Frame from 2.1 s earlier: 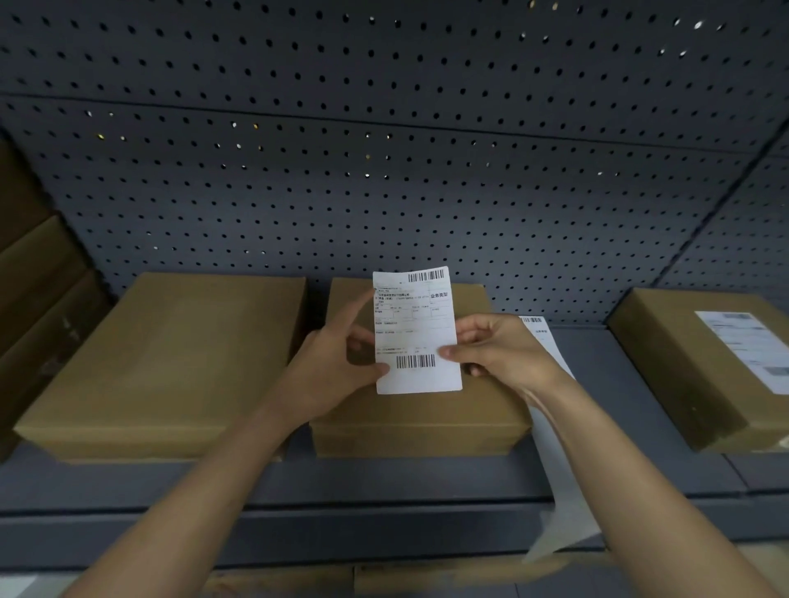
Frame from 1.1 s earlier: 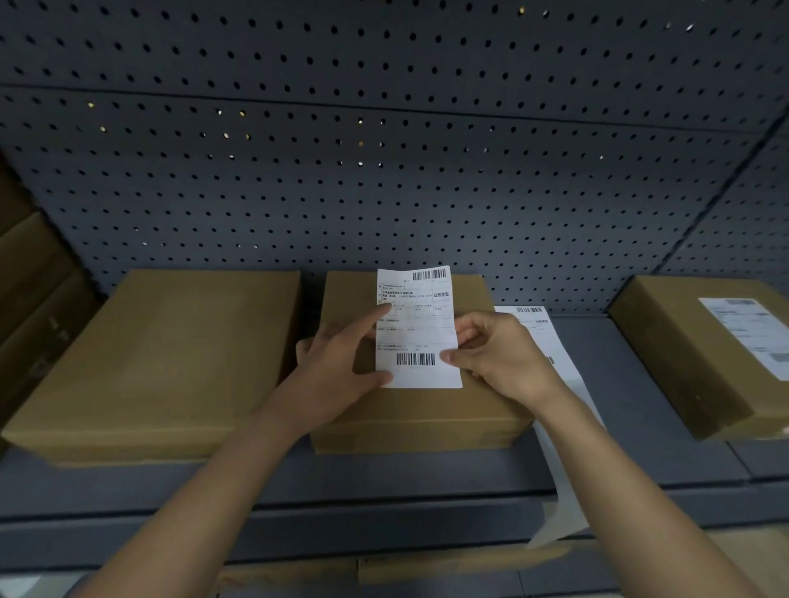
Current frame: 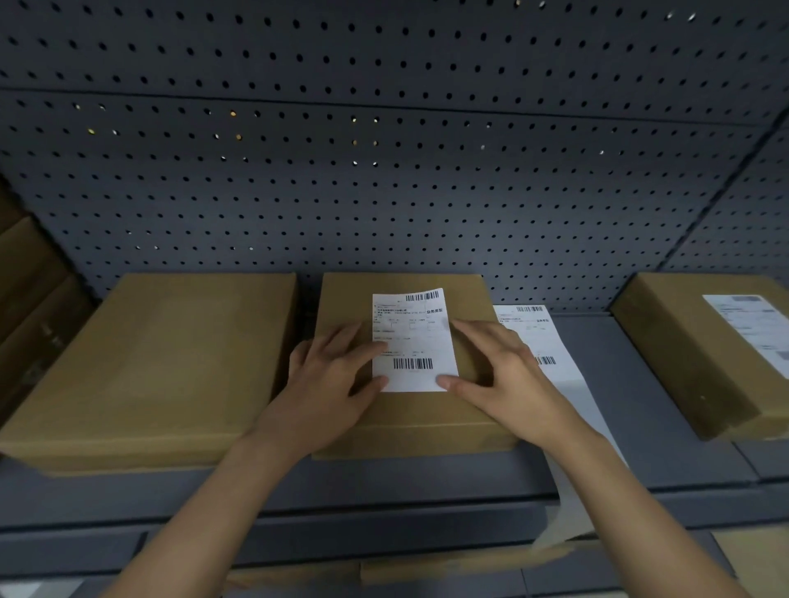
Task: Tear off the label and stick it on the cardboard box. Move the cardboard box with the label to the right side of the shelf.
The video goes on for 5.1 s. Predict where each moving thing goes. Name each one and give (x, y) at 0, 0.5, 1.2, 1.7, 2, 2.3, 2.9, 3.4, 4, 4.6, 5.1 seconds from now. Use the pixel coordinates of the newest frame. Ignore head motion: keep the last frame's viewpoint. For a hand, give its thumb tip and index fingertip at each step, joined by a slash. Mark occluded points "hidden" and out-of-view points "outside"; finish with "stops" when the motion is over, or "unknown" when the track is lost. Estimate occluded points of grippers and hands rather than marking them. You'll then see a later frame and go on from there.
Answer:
left hand: (389, 373)/(386, 334) (389, 316)/(373, 287) (362, 310)/(353, 274) (350, 335)/(331, 298) (346, 334)/(330, 298) (345, 334)/(328, 299) (338, 333)/(326, 300) (337, 333)/(326, 301) (338, 334)/(327, 301) (341, 331)/(320, 299) (330, 391)/(322, 369)
right hand: (440, 378)/(451, 315) (434, 306)/(455, 273) (434, 302)/(442, 274) (382, 434)/(377, 343) (377, 415)/(371, 335) (387, 328)/(399, 276) (367, 399)/(359, 318) (366, 428)/(355, 331) (409, 359)/(411, 291) (438, 407)/(461, 325) (499, 386)/(502, 360)

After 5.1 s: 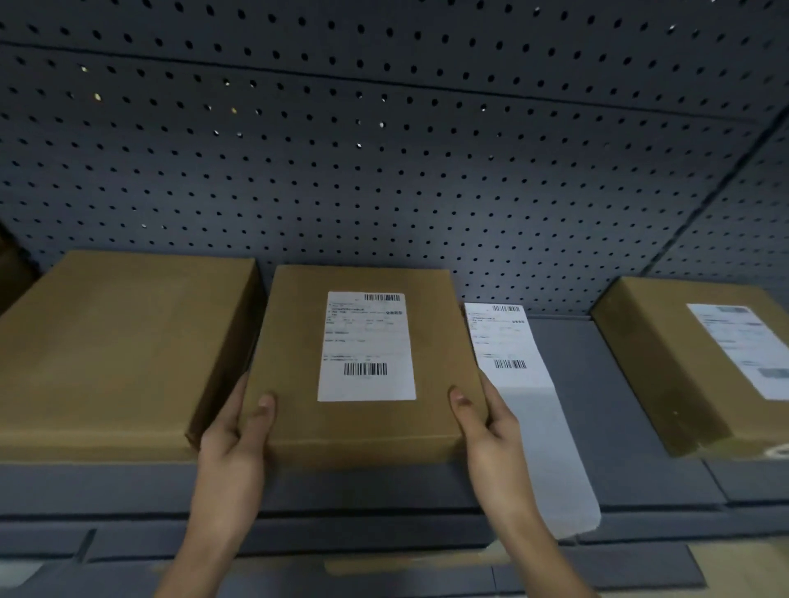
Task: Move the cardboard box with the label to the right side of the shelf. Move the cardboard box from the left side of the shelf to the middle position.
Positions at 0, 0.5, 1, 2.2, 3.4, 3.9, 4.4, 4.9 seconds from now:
brown cardboard box: (364, 365) (396, 366) (621, 431) (660, 328) (597, 306) (717, 303) stops
left hand: (269, 390)/(267, 364) (293, 427)/(291, 379) (620, 576)/(604, 494) outside outside/(737, 315) (747, 404)/(686, 368) outside outside
right hand: (455, 392)/(463, 364) (525, 429)/(525, 386) outside outside outside outside (436, 520)/(394, 433) (65, 480)/(62, 412)

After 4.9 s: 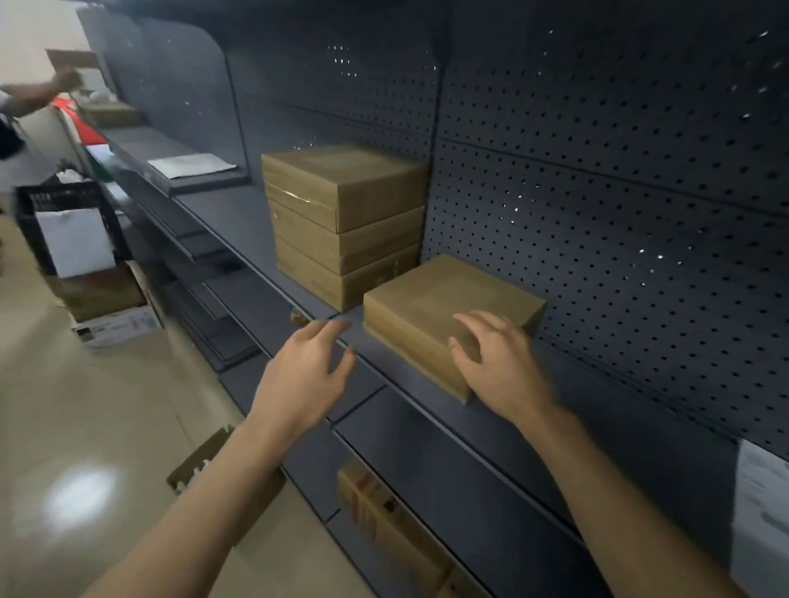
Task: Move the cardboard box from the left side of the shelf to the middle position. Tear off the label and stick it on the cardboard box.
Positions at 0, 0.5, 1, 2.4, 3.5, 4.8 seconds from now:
brown cardboard box: (450, 321) (447, 320) (450, 323) (580, 396) (570, 389) (570, 389)
white shipping label: (764, 493) (764, 493) (764, 493) (764, 493) (764, 493) outside
long strip of label backing paper: (762, 530) (762, 530) (762, 530) (762, 530) (762, 530) outside
left hand: (354, 341)/(351, 317) (407, 287)/(401, 268) (403, 284)/(407, 283) (522, 354)/(525, 357) (765, 494)/outside outside
right hand: (453, 338)/(458, 312) (482, 314)/(514, 295) (485, 336)/(492, 333) (661, 439)/(662, 424) outside outside

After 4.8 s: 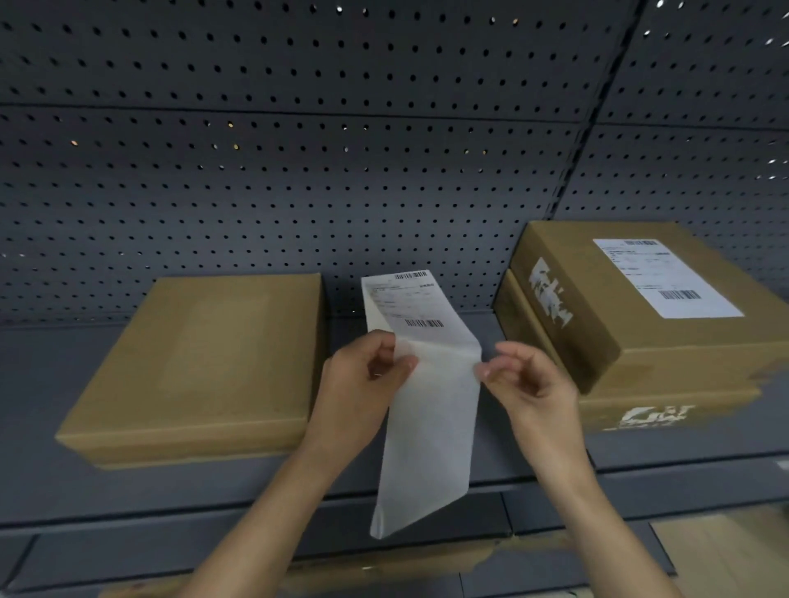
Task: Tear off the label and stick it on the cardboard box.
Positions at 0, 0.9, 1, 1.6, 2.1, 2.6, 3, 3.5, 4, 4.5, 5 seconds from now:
white shipping label: (413, 307) (408, 313) (416, 311) (454, 296) (471, 277) (432, 234) (376, 277) (273, 314) (216, 330) (224, 325) (239, 320)
long strip of label backing paper: (428, 413) (415, 437) (421, 436) (434, 412) (426, 433) (434, 433) (415, 396) stops
left hand: (410, 360)/(411, 353) (420, 383)/(428, 361) (419, 384)/(423, 366) (408, 407)/(397, 412) (394, 459)/(378, 466) (384, 461)/(375, 471) (315, 383)/(332, 380) (193, 332)/(231, 327) (106, 334)/(138, 324) (118, 328)/(137, 313) (155, 336)/(150, 290)
right hand: (482, 369)/(490, 351) (429, 360)/(420, 352) (436, 351)/(427, 347) (475, 252)/(464, 259) (502, 203)/(490, 216) (495, 186)/(484, 186) (420, 229)/(405, 231) (204, 402)/(196, 391) (212, 324)/(217, 317) (207, 318)/(208, 322) (233, 323)/(241, 324)

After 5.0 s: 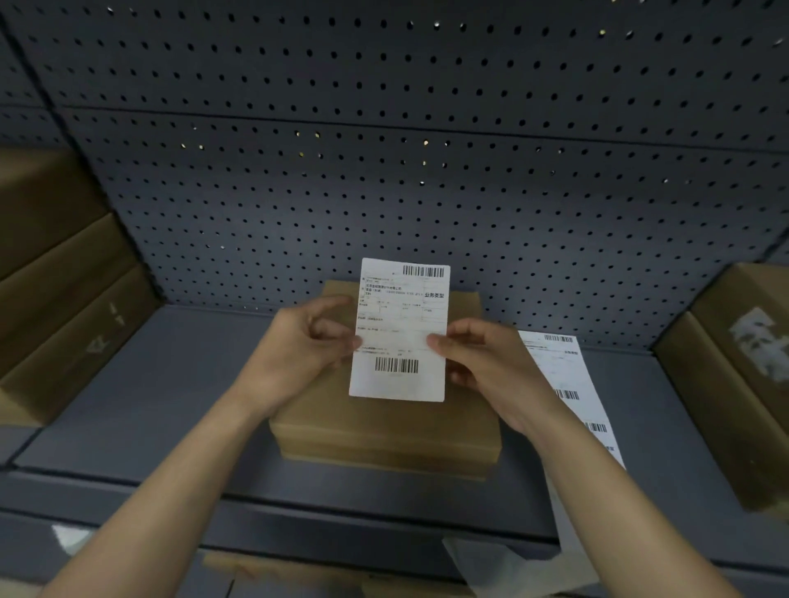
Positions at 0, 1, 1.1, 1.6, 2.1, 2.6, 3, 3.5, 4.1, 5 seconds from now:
white shipping label: (401, 330) (394, 336) (393, 336) (392, 337) (390, 335) (391, 336) (390, 347) stops
left hand: (363, 342)/(352, 296) (371, 378)/(368, 290) (372, 377)/(366, 290) (369, 376)/(369, 299) (371, 381)/(371, 306) (370, 378)/(370, 305) (368, 371)/(361, 308) (372, 323)/(363, 294) (347, 310)/(344, 284) (333, 325)/(338, 317)
right hand: (430, 339)/(431, 340) (419, 360)/(427, 347) (420, 361)/(428, 348) (419, 366)/(423, 347) (411, 371)/(419, 330) (412, 377)/(441, 307) (417, 376)/(447, 312) (426, 318)/(458, 285) (442, 298)/(455, 284) (377, 420)/(389, 338)

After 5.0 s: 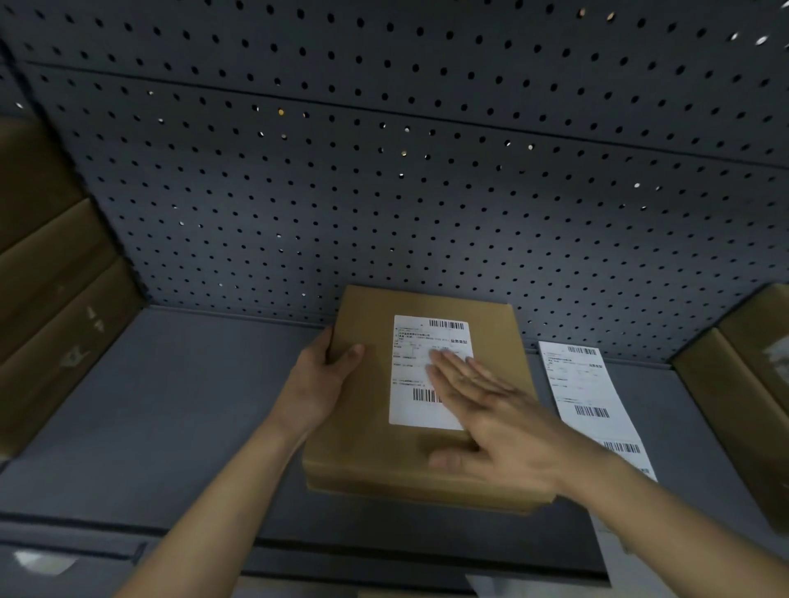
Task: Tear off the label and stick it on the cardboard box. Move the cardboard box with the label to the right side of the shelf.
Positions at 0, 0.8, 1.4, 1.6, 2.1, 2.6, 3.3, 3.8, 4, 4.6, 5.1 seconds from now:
brown cardboard box: (427, 398) (427, 398) (427, 398) (427, 398) (427, 398) (427, 398) (427, 398) (427, 398) (426, 395) (426, 400) (508, 403)
left hand: (362, 341)/(364, 330) (361, 343)/(363, 330) (360, 340)/(356, 321) (361, 339)/(356, 321) (360, 342)/(361, 323) (358, 339)/(355, 322) (359, 340)/(357, 324) (345, 333)/(326, 307) (350, 406)/(332, 362) (341, 431)/(330, 388) (408, 436)/(395, 375)
right hand: (430, 459)/(429, 358) (386, 457)/(384, 356) (373, 478)/(378, 360) (380, 481)/(379, 369) (365, 398)/(381, 312) (382, 471)/(389, 352) (418, 545)/(428, 390) (461, 435)/(484, 353) (529, 432)/(550, 384) (529, 446)/(535, 414) (656, 514)/(693, 478)

